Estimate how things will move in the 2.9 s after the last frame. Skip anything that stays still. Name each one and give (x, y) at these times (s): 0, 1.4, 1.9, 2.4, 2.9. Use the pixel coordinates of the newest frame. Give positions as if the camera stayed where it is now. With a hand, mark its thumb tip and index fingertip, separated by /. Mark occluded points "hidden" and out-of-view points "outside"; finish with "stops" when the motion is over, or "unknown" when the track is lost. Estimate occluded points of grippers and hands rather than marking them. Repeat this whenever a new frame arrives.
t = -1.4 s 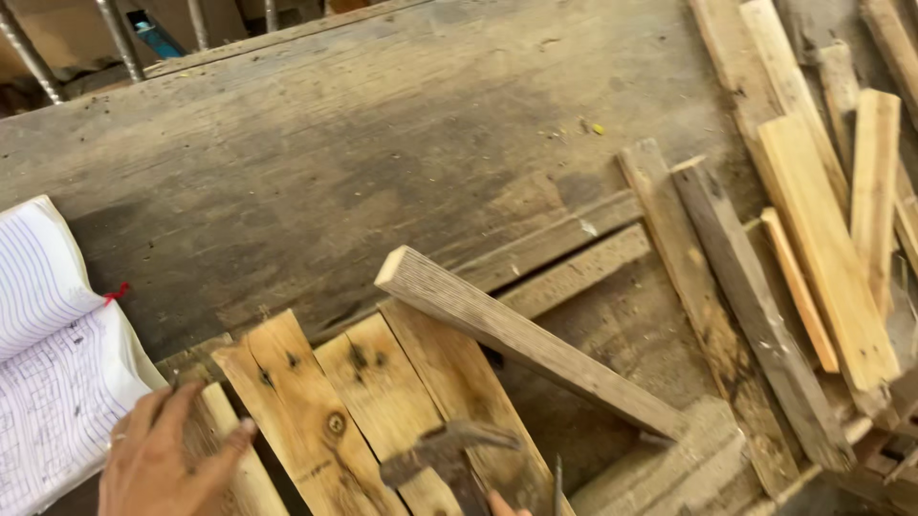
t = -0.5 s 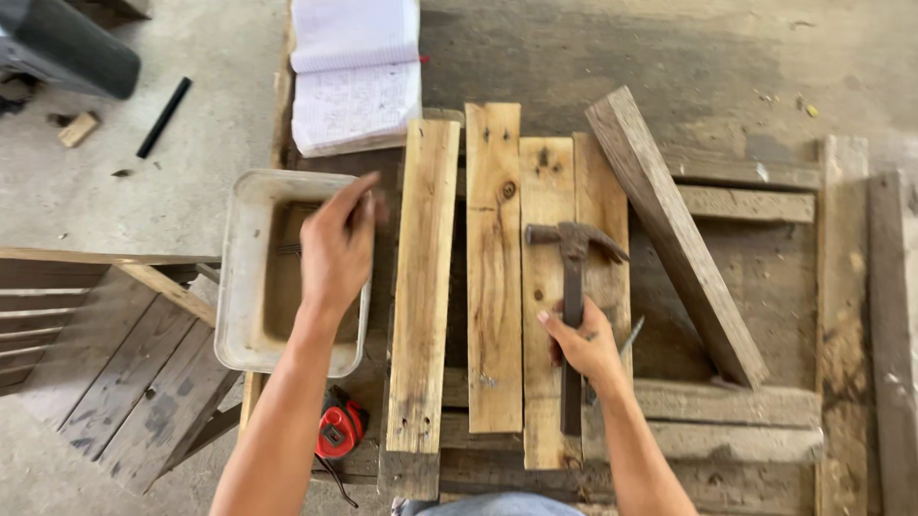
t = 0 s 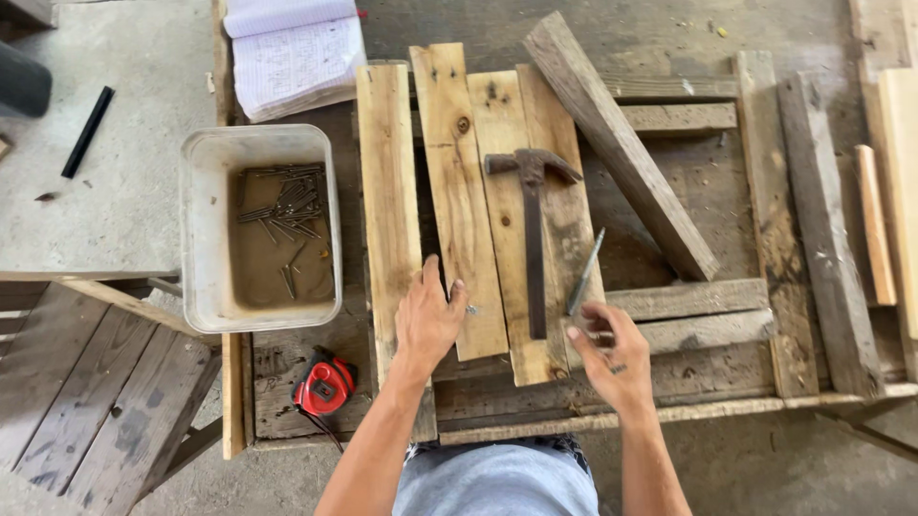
pale plank with a dark ringed knot: (459, 204) (655, 216) (648, 206) (637, 192) (615, 220)
grey square wooden beam: (621, 148) (621, 148) (628, 151) (652, 141) (697, 102)
left hand: (458, 284)/(431, 259) (723, 274)/(703, 252) (686, 211)/(663, 212) (676, 217)/(637, 222) (691, 61)/(674, 37)
right hand: (572, 330)/(586, 307) (741, 336)/(735, 312) (736, 336)/(753, 305) (733, 340)/(763, 308) (704, 337)/(726, 312)

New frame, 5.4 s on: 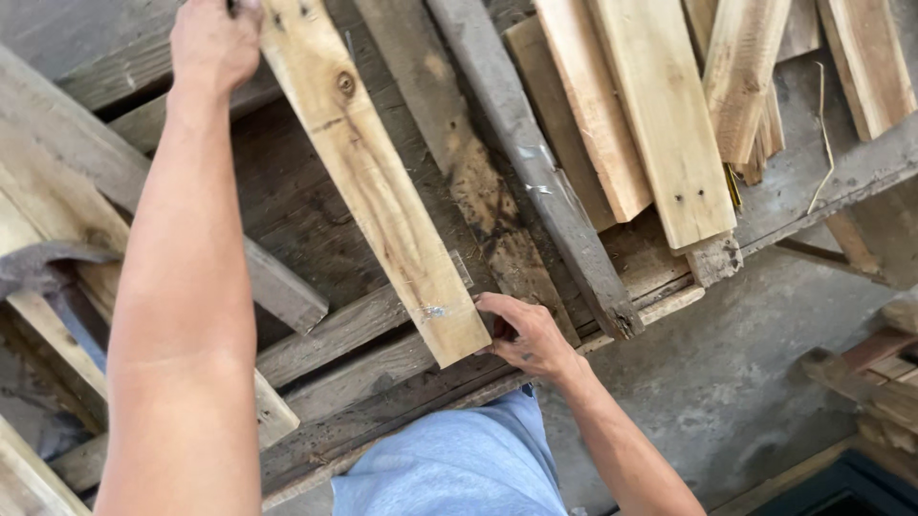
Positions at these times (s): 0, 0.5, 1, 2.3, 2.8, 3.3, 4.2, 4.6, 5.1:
claw hammer: (75, 312) (75, 312) (75, 312) (75, 312) (75, 312) (75, 312) (75, 312) (73, 338) (449, 215)
pale plank with a dark ringed knot: (373, 175) (376, 184) (376, 189) (342, 170) (344, 173) (357, 185) (365, 201) stops
small steel nail: hidden hidden hidden hidden hidden hidden hidden (61, 471) (189, 161)
left hand: outside outside outside (219, 15)/outside (220, 15)/outside (231, 1)/outside (138, 454)/(115, 426) (81, 475)/(55, 458) (193, 140)/(201, 130)
right hand: (493, 343)/(483, 305) (487, 341)/(474, 302) (480, 341)/(471, 304) (465, 363)/(465, 326) (472, 351)/(465, 322) (470, 360)/(464, 320) (104, 393)/(90, 338) (40, 388)/(5, 325) (430, 268)/(425, 210)

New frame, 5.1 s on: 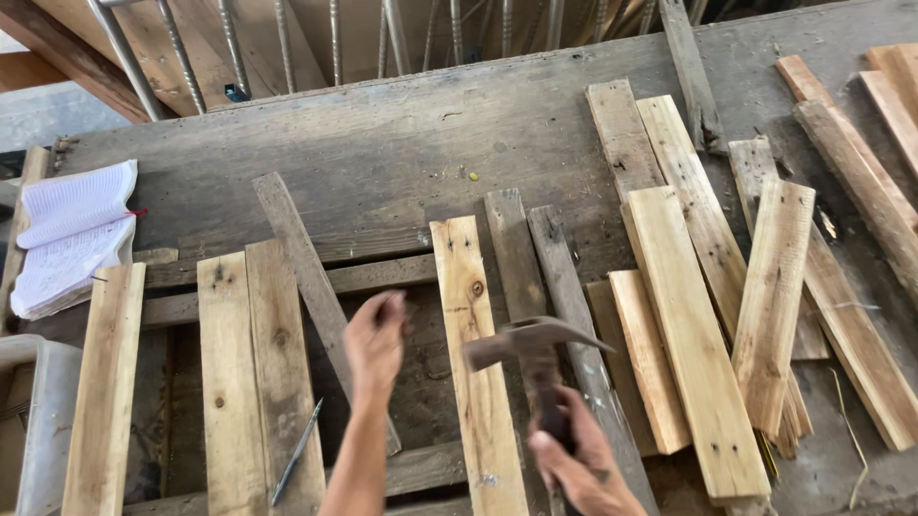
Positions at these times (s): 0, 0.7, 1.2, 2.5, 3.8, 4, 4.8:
claw hammer: (546, 401) (583, 326) (519, 254) (546, 274) (535, 288) (534, 288) (522, 247)
pale plank with a dark ringed knot: (478, 370) (467, 367) (470, 368) (456, 364) (460, 366) (461, 365) (469, 367)
small steel nail: (384, 312) (448, 229) (455, 236) stops
left hand: (395, 302)/(399, 296) (446, 232)/(445, 229) (456, 240)/(454, 233) (447, 252)/(440, 233) stops
right hand: (532, 436)/(534, 392) (576, 350)/(582, 318) (516, 273)/(523, 239) (538, 287)/(551, 260) (521, 293)/(531, 270) (521, 295)/(530, 273) (517, 266)/(526, 233)

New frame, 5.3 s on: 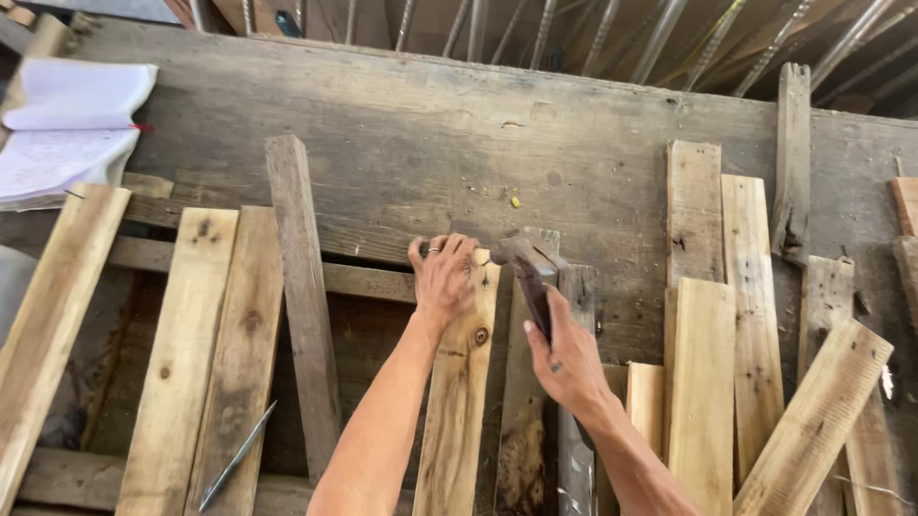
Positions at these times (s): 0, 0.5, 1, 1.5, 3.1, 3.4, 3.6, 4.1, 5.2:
claw hammer: (539, 298) (533, 305) (568, 315) (604, 382) hidden outside outside outside outside
pale plank with a dark ringed knot: (458, 394) (458, 396) (459, 398) (462, 401) (444, 434) (444, 434) (444, 434) (444, 434) (451, 428)
left hand: (471, 275)/(475, 246) (472, 263)/(477, 246) (471, 260)/(477, 247) (475, 251)/(479, 233) outside outside outside outside outside
right hand: (534, 330)/(550, 297) (524, 340)/(541, 306) (542, 331)/(567, 300) (569, 397)/(612, 361) unknown

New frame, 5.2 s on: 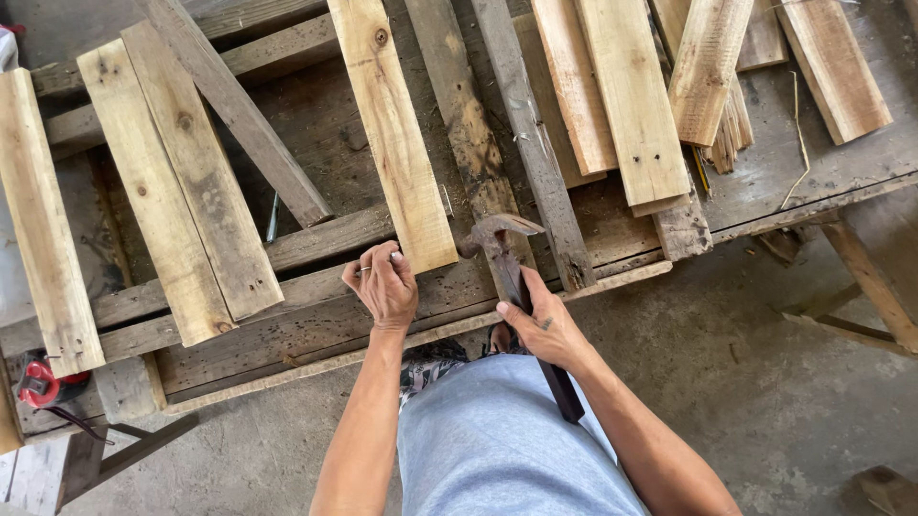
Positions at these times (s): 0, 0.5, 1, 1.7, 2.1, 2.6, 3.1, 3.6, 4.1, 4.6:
claw hammer: (515, 290) (513, 291) (515, 293) (516, 297) (491, 276) (498, 261) (518, 280) (504, 280) (520, 288) (527, 282)
small steel nail: (394, 257) (392, 253) (394, 253) (399, 253) (405, 248) (425, 245) (431, 246) stops
left hand: (392, 251)/(393, 244) (393, 252)/(393, 248) (398, 251)/(396, 248) (403, 253)/(399, 247) (408, 249)/(402, 243) (429, 249)/(427, 237) (434, 250)/(434, 243) (435, 253)/(434, 242) (416, 237)/(394, 221) (414, 249)/(399, 249)
right hand: (500, 306)/(508, 275) (497, 312)/(505, 272) (502, 314)/(508, 281) (505, 317)/(510, 281) (495, 296)/(495, 248) (502, 280)/(505, 239) (513, 305)/(527, 252) (508, 298)/(517, 250) (516, 307)/(529, 258) (514, 305)/(527, 257)

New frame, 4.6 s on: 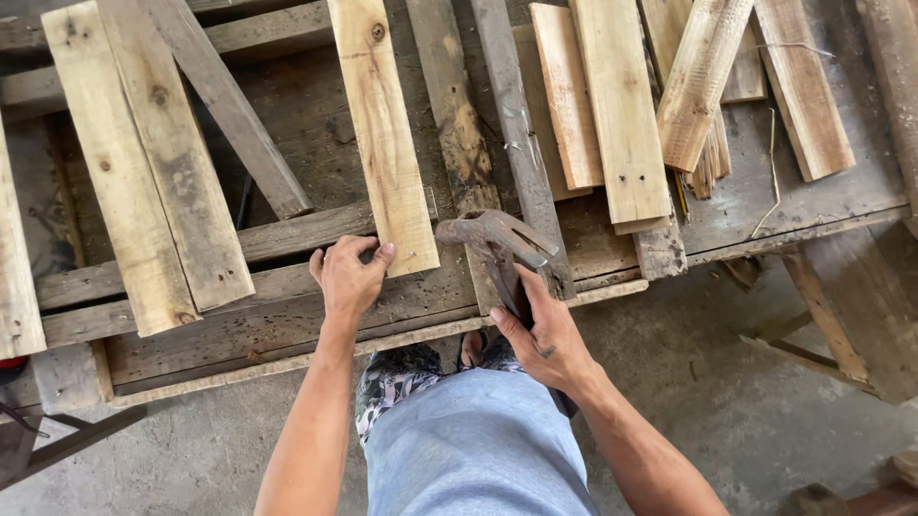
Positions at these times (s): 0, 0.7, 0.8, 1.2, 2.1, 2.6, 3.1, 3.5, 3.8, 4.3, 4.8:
claw hammer: (509, 287) (495, 267) (608, 321) (498, 278) (512, 276) (527, 262) (474, 257) (433, 252) stops
pale yellow plank with small knots: (118, 169) (118, 169) (118, 169) (118, 169) (118, 169) (118, 169) (136, 177) (108, 170) (41, 167) (42, 167) (30, 168)
left hand: (394, 246)/(379, 245) (399, 236)/(388, 238) (402, 238)/(391, 240) (402, 236)/(391, 237) (404, 232)/(394, 231) (298, 262)/(284, 247) (160, 213)/(124, 196) (115, 196)/(106, 173) (84, 236)/(61, 204) (97, 327)/(81, 296) (87, 329)/(76, 302)
right hand: (494, 309)/(509, 261) (506, 308)/(516, 282) (516, 311)/(520, 284) (496, 308)/(502, 269) (503, 295)/(517, 254) (525, 285)/(527, 261) unknown

